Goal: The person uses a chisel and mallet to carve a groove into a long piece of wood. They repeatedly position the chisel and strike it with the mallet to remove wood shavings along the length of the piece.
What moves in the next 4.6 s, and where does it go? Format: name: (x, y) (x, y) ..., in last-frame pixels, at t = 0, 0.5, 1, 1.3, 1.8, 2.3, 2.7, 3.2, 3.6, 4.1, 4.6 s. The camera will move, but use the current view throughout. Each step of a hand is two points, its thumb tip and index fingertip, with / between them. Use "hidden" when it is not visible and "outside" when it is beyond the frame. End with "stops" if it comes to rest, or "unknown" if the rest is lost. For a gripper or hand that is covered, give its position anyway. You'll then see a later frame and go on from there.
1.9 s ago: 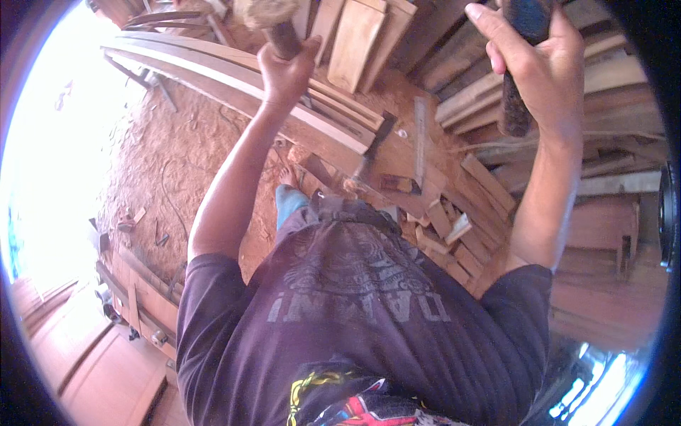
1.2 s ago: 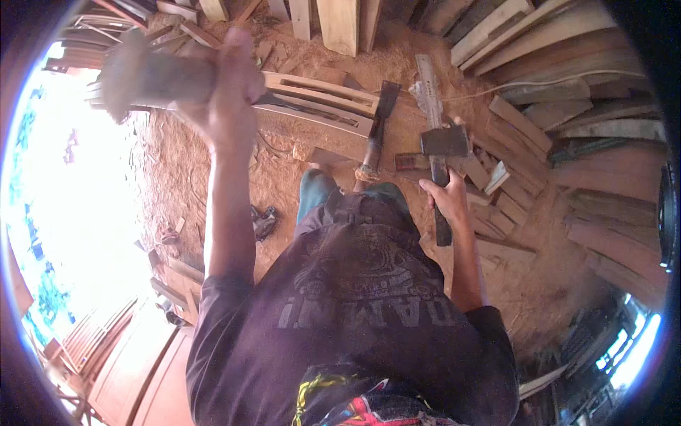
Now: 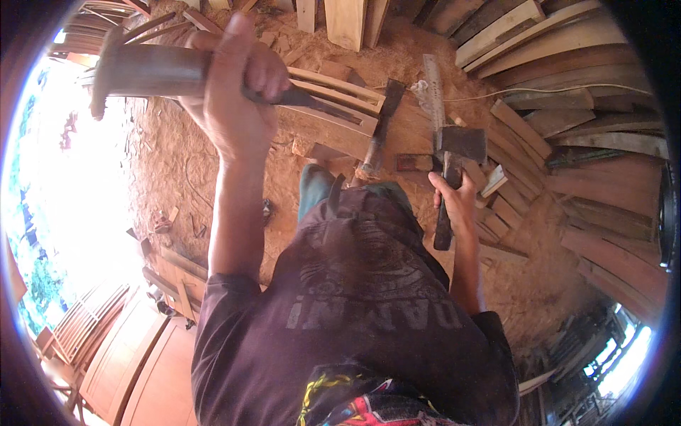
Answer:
wooden-handled chisel: (218, 80) (250, 82) (241, 83) (279, 65) (348, 35) (335, 42) (380, 54) (442, 122) (451, 171) (447, 157) (437, 170)
metal-headed mallet: (452, 173) (451, 168) (455, 170) (466, 156) hidden (479, 103) (431, 161) (400, 129) stops
left hand: (237, 33)/(233, 41) (308, 58)/(296, 58) (283, 36)/(279, 67) (323, 25)/(315, 60) (391, 14)/(369, 47) (377, 22)/(356, 52) (426, 55)/(401, 44) (469, 144)/(472, 103) (477, 194)/(485, 180) (482, 196)/(487, 166) (462, 192)/(471, 175)
right hand: (433, 173)/(440, 176) (432, 167)/(439, 172) (437, 167)/(444, 170) (444, 159)/(452, 159) unknown

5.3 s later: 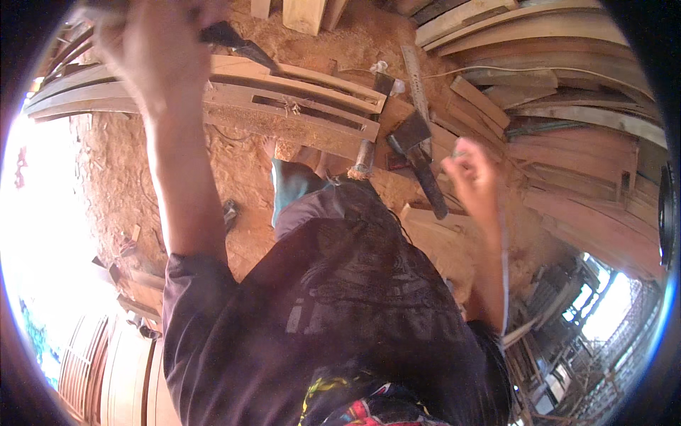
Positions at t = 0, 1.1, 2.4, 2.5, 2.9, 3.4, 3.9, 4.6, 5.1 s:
wooden-handled chisel: (181, 23) (265, 85) (303, 70) (319, 60) (314, 57) (271, 68) (330, 81) (350, 70) (374, 78)
metal-headed mallet: (419, 160) (476, 192) (630, 293) (625, 256) (627, 284) (525, 119) (606, 185) (576, 180) (633, 220)
left hand: outside (352, 66)/(328, 87) (354, 37)/(340, 75) (374, 33)/(356, 68) (370, 31)/(353, 69) (322, 37)/(309, 71) (393, 61)/(371, 84) (403, 49)/(385, 79) (435, 70)/(411, 74)
right hand: (447, 166)/(459, 144) (440, 170)/(449, 179) (619, 205)/(628, 211) (595, 180)/(606, 188) (638, 163)/(650, 156) (472, 109)/(490, 71) (547, 122)/(565, 92) (520, 139)/(540, 105) (586, 135)/(594, 123)

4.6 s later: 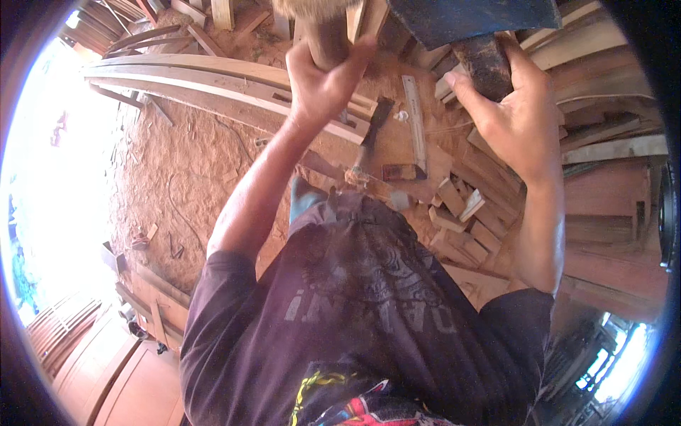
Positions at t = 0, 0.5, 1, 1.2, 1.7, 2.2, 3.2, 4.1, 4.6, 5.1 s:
wooden-handled chisel: (329, 51) (347, 58) (344, 45) (442, 171) (232, 32) (260, 52) (429, 145) (413, 141) (404, 156) (421, 134)
metal-headed mallet: (482, 51) (553, 49) (460, 123) (422, 151) (415, 176) (417, 179) (408, 170) stops
left hand: (364, 36)/(354, 57) (389, 48)/(377, 57) (387, 52)/(384, 55) (452, 177)/(467, 162) (269, 11)/(266, 21) (300, 29)/(281, 46) (454, 170)/(456, 148) (422, 180)/(436, 155) (276, 84)/(272, 68) (273, 86)/(271, 70)
right hand: (453, 70)/(460, 41) (502, 42)/(508, 34) (439, 141)/(446, 129) (414, 170)/(422, 159) (402, 183)/(410, 171) (404, 186)/(410, 180) (449, 138)/(476, 102) (449, 170)/(444, 122) (438, 173)/(447, 162) (469, 141)/(481, 125)

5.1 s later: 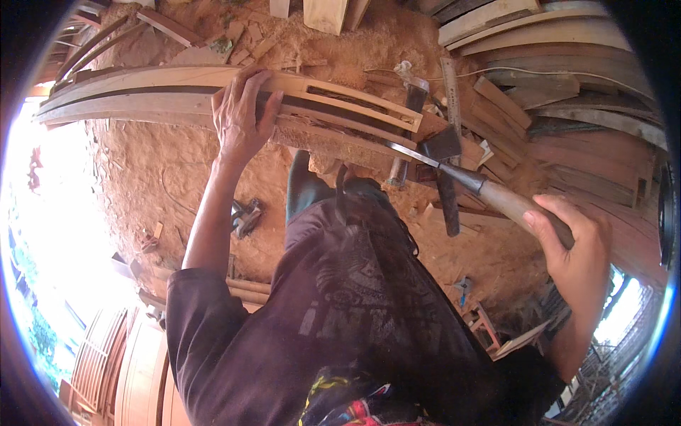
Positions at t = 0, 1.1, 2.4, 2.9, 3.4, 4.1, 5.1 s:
wooden-handled chisel: (484, 190) (463, 187) (427, 170) (424, 156) (411, 152) (414, 150) (432, 137)
small wood sliver: hidden hidden hidden hidden (290, 88) (225, 106) (225, 106)
left hand: (274, 93)/(266, 71) (287, 95)/(281, 72) (273, 114)/(265, 87) (295, 116)/(290, 111) (265, 104)/(252, 97) (312, 123)/(312, 113) (192, 88)/(164, 78)
right hand: (532, 221)/(543, 196) (497, 215)/(509, 196) (461, 200)/(471, 173) (456, 181)/(464, 161) (437, 172)/(446, 151) (429, 168)/(444, 148) (433, 156)/(446, 146)

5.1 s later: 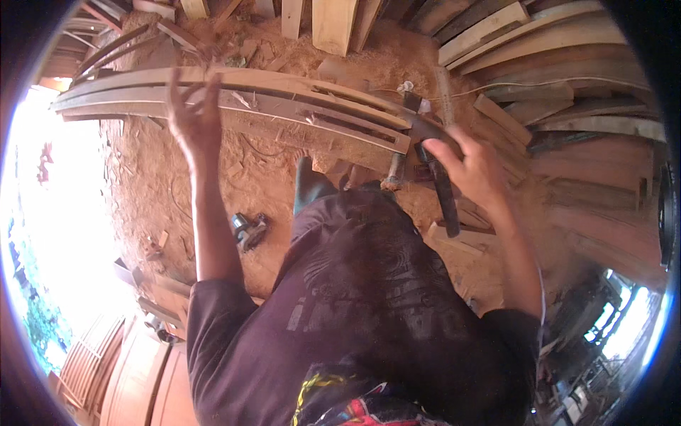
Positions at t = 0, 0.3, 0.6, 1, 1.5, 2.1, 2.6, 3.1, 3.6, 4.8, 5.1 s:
wooden-handled chisel: (426, 128) (441, 164) (454, 166) (434, 144) (417, 122) (242, 70) (277, 112) (294, 99) (226, 132) (330, 107) (361, 84)
metal-headed mallet: (441, 181) (441, 181) (441, 181) (441, 181) (441, 181) (440, 168) (448, 168) (501, 162) (498, 185) (489, 175) (481, 174)
left hand: (214, 78)/(190, 68) (224, 115)/(197, 101) (256, 84)/(247, 68) (265, 84)/(258, 68) (425, 142)/(439, 77) (267, 46)/(289, 53) (283, 60)/(306, 98) (314, 54)/(313, 80) (174, 94)/(206, 95) (383, 86)/(363, 101) (407, 67)/(393, 89)
right hand: (426, 142)/(441, 139) (467, 190)/(483, 171) (492, 204)/(483, 158) (488, 191)/(464, 137) (493, 177)/(463, 108) (430, 191)/(452, 176) (439, 193)/(443, 188) (469, 161)/(476, 163) (472, 179)/(477, 183) (465, 176)/(471, 177) (452, 175)/(461, 174)

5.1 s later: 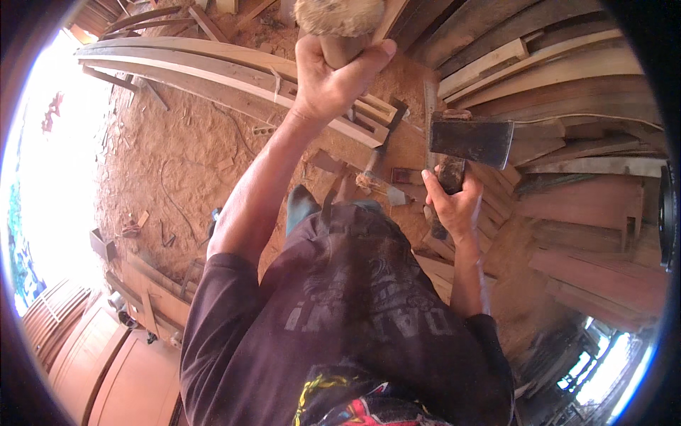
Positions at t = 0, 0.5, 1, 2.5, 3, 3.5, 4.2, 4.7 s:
wooden-handled chisel: (343, 53) (359, 53) (372, 47) (316, 69) (319, 57) (342, 75) (416, 121) (426, 156)
metal-headed mallet: (455, 170) hidden hidden (421, 188) stops
left hand: (382, 44)/(369, 60) (390, 54)/(389, 50) (399, 61)/(393, 60) (357, 70)/(337, 76) (344, 99)/(349, 60) (269, 69)/(264, 51) (255, 68)/(250, 53) (260, 64)/(256, 52)
right hand: (428, 171)/(436, 171) (562, 35)/(571, 32) unknown

